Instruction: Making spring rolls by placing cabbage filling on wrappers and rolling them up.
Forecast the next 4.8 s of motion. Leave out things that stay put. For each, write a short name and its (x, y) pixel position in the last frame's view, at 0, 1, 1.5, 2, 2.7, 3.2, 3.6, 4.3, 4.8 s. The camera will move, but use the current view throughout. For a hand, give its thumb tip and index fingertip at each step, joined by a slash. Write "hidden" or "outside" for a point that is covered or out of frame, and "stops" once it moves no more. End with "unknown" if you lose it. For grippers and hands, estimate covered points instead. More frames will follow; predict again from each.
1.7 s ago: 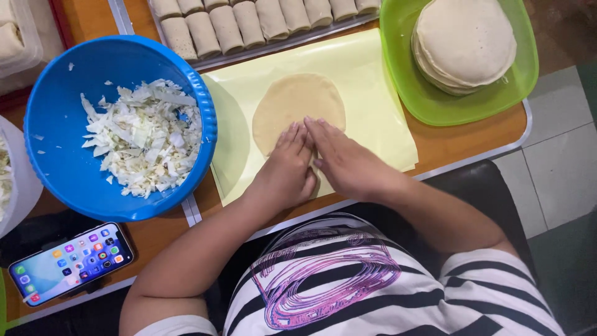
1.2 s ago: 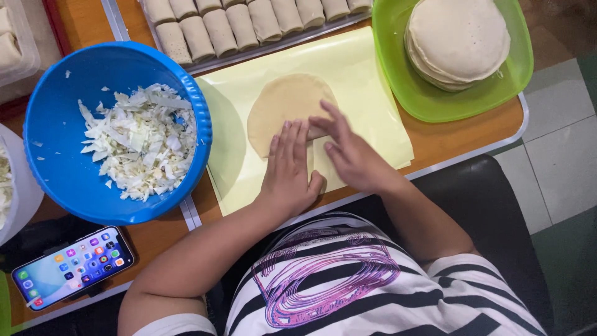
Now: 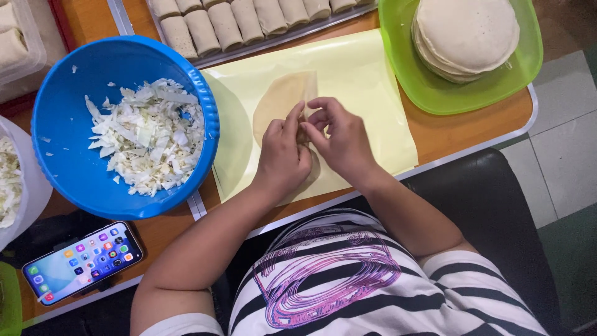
round wrapper rolled into a spring roll: (287, 105) (287, 103) (293, 101) (289, 106) (285, 103) (285, 105) (277, 106) stops
left hand: (302, 146)/(302, 103) (300, 126)/(303, 113) (298, 131)/(299, 116) (285, 134)/(288, 119) (288, 131)/(292, 107) (289, 142)/(292, 124) (282, 156)/(289, 136) (259, 159)/(265, 144) (277, 148)/(279, 132)
right hand: (306, 123)/(313, 105) (310, 138)/(310, 129) (313, 143)/(306, 132) (313, 153)/(295, 133) (315, 151)/(296, 130) (315, 149)/(302, 138) (310, 145)/(292, 131) (296, 152)/(279, 140) (298, 148)/(290, 141)

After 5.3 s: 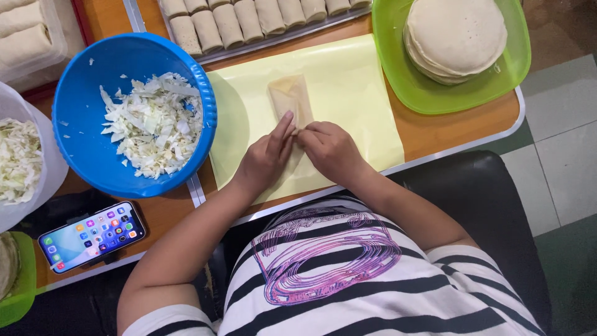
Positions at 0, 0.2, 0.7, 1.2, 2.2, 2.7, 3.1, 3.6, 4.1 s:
left hand: (293, 141)/(289, 114) (294, 139)/(290, 109) (292, 140)/(293, 107) (290, 131)/(299, 107) (286, 114)/(283, 104) (282, 107)/(279, 94) (287, 137)/(288, 119) (299, 135)/(291, 124) (279, 127)/(277, 125)
right hand: (304, 143)/(301, 139) (302, 141)/(299, 132) (303, 140)/(303, 132) (302, 142)/(298, 126) (302, 111)/(299, 104) (296, 104)/(290, 96) (311, 133)/(304, 120) (304, 132)/(311, 126) (304, 132)/(302, 123)

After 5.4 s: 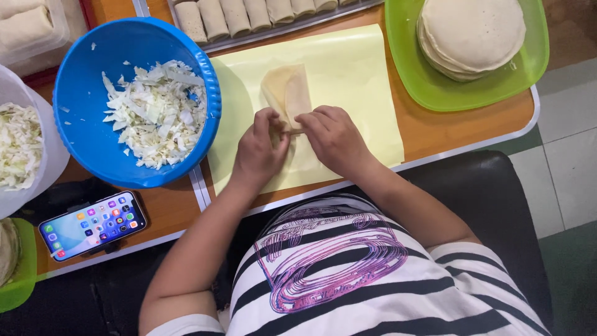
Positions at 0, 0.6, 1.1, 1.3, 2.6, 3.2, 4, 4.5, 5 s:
left hand: (285, 132)/(271, 114) (287, 136)/(284, 121) (270, 131)/(249, 118) (271, 130)/(245, 114) (283, 135)/(285, 124) (281, 139)/(284, 123) (282, 138)/(284, 129) (288, 141)/(286, 117) (285, 125)/(285, 113)

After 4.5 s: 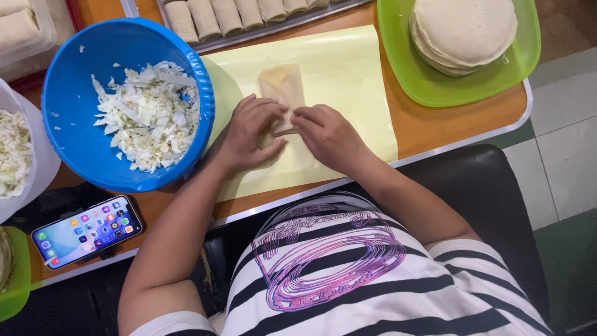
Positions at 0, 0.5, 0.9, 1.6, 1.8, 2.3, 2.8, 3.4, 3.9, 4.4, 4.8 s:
round wrapper rolled into a spring roll: (284, 96) (283, 100) (287, 105) (294, 107) (295, 107) (296, 104) (288, 88) (288, 80) (286, 72) (293, 96) (282, 88)
left hand: (283, 140)/(280, 116) (279, 124)/(279, 112) (274, 101)/(275, 100) (275, 103)/(276, 93) (281, 118)/(282, 100) (283, 117)/(275, 94) (280, 98)/(272, 80) (275, 94)/(270, 72) (277, 99)/(272, 58) (287, 109)/(288, 75) (284, 99)/(272, 68)
right hand: (300, 132)/(293, 120) (291, 127)/(290, 113) (298, 108)/(293, 101) (298, 106)/(289, 102) (300, 104)/(291, 99) (311, 121)/(296, 94) (299, 89)/(290, 72) (297, 71)/(296, 58) (297, 81)/(288, 50) (302, 71)/(289, 81) (299, 101)/(283, 74)

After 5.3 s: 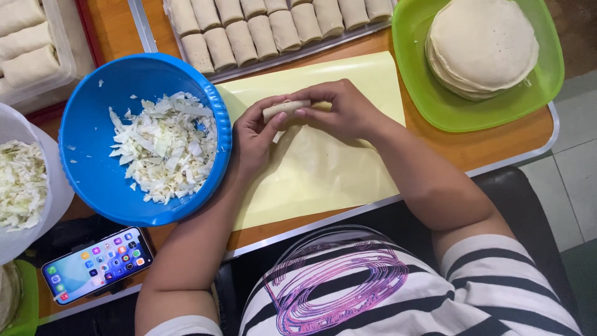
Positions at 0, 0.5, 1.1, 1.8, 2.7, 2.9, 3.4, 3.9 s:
round wrapper rolled into a spring roll: (286, 110) (289, 114) (288, 115) (290, 115) (285, 128) (290, 114) (291, 110) (319, 82)
left hand: (282, 117)/(284, 97) (281, 116)/(279, 98) (281, 114)/(271, 89) (280, 114)/(286, 104) (279, 115)/(270, 85) (270, 112)/(253, 76) (292, 127)/(270, 84) (298, 123)/(291, 92)
right hand: (298, 114)/(286, 99) (298, 116)/(285, 101) (299, 115)/(287, 99) (302, 111)/(292, 92) (294, 127)/(281, 108) (300, 112)/(290, 100) (299, 110)/(292, 90) (325, 83)/(321, 73)

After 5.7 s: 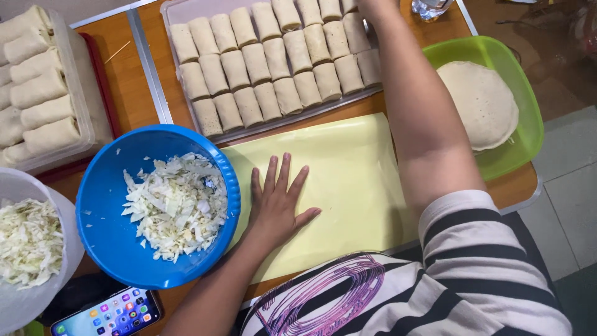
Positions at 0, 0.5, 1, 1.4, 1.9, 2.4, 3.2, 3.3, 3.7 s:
left hand: (318, 212)/(305, 168) (319, 211)/(306, 167) (318, 211)/(305, 167) (315, 208)/(305, 169) (292, 195)/(289, 192) (286, 198)/(293, 189) (290, 197)/(294, 193) (291, 197)/(295, 189) (310, 209)/(299, 175)

